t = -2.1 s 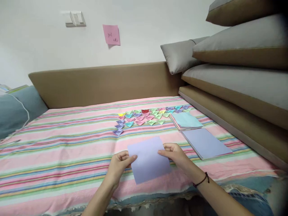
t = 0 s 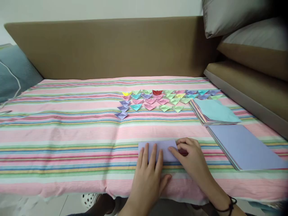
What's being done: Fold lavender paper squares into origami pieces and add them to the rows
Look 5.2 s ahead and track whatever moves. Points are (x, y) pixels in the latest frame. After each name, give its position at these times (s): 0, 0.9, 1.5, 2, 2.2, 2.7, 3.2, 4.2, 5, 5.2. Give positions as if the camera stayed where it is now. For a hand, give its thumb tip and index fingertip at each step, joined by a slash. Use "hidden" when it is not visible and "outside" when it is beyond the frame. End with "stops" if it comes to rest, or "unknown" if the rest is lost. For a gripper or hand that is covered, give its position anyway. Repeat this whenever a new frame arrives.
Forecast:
left hand: (170, 174)/(164, 151) (169, 173)/(164, 150) (164, 171)/(164, 149) (165, 171)/(163, 150) (166, 171)/(164, 149) (166, 172)/(167, 152) (171, 172)/(168, 151) (168, 172)/(168, 151) stops
right hand: (170, 147)/(178, 156) (170, 146)/(176, 148) (170, 144)/(173, 137) (174, 141)/(175, 135) (174, 140)/(175, 136) (174, 140)/(175, 137) (175, 140)/(176, 136) (175, 139)/(176, 135) (181, 140)/(176, 138) (175, 153)/(167, 148)

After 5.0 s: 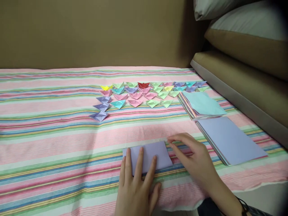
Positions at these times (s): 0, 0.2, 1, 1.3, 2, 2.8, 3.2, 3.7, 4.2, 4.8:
lavender paper square: (147, 157) (146, 158) (147, 157) (146, 157) (146, 158) (147, 158) (148, 159) (148, 158) (146, 162) (140, 163)
left hand: (157, 180)/(157, 157) (158, 181)/(157, 158) (155, 179)/(158, 157) (152, 178)/(157, 157) (155, 179)/(157, 157) (156, 183)/(149, 156) (158, 184)/(151, 155) (157, 185)/(166, 166) (160, 193)/(155, 168) (135, 204)/(137, 177)
right hand: (172, 144)/(166, 142) (165, 162)/(156, 155) (165, 149)/(164, 143) (165, 148)/(164, 143) (166, 167)/(154, 157) (165, 184)/(150, 174) (172, 179)/(160, 174) (182, 167)/(171, 153) (150, 168)/(138, 153) (148, 170)/(137, 154)

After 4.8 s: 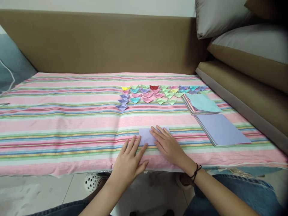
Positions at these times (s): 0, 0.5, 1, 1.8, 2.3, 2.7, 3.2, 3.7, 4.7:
lavender paper square: (151, 136) (151, 137) (158, 155) (164, 153) (158, 155) (161, 155) (162, 146) (163, 147) (164, 133)
left hand: (147, 159)/(148, 144) (140, 149)/(140, 144) (152, 143)/(150, 144) (153, 139)/(154, 143) (149, 143)/(149, 146) (161, 143)/(162, 148) (155, 138)/(156, 142) (143, 137)/(144, 143) (160, 144)/(159, 132)
right hand: (156, 141)/(149, 131) (153, 144)/(150, 134) (158, 142)/(155, 145) (165, 144)/(162, 148) (172, 146)/(172, 151) (167, 144)/(165, 148) (172, 136)/(172, 141) (180, 133)/(180, 136) (168, 135)/(168, 140)

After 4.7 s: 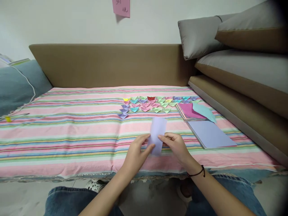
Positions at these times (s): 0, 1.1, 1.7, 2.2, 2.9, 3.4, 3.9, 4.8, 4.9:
lavender paper square: (157, 136) (152, 150) (149, 150) (150, 151) (150, 141) stops
left hand: (153, 144)/(153, 135) (144, 152)/(153, 147) (131, 156)/(141, 148) (129, 159)/(147, 149) (140, 142)/(135, 132) (159, 155)/(154, 140) stops
right hand: (159, 136)/(160, 141) (162, 149)/(152, 147) (169, 172)/(163, 148) (168, 156)/(159, 148) (158, 140)/(160, 145) (158, 139)/(161, 140) (159, 139)/(162, 130) stops

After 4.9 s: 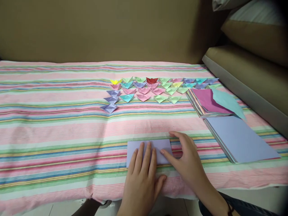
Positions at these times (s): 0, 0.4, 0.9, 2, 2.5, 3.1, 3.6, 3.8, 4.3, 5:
lavender paper square: (149, 152) (149, 152) (150, 152) (151, 152) (151, 152) (150, 154) (149, 153) (150, 154) (145, 160) (162, 190)
right hand: (165, 147)/(170, 134) (165, 148)/(165, 139) (160, 168)/(150, 156) (176, 169)/(165, 166) (183, 163)/(173, 158) (167, 158)/(154, 155) (167, 158)/(153, 156) (167, 158)/(153, 156) (159, 167)/(154, 165) (170, 192)/(166, 194)

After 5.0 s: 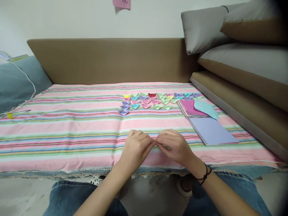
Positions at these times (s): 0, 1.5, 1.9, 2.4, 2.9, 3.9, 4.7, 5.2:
lavender paper square: (154, 143) (163, 131) (158, 140) (157, 137) (165, 135) (149, 148) (158, 156) (160, 148)
left hand: (155, 143)/(154, 144) (131, 132)/(133, 132) (154, 140)/(155, 141) (141, 133)/(143, 134) (133, 125)/(135, 126) (144, 134)/(143, 136) (152, 148)/(151, 152) (143, 141)/(142, 144)
right hand: (157, 143)/(156, 146) (179, 131)/(176, 132) (165, 140)/(163, 142) (173, 135)/(171, 137) (178, 129)/(178, 131) (165, 142)/(166, 147) (167, 138)/(169, 142) (175, 131)/(176, 135)

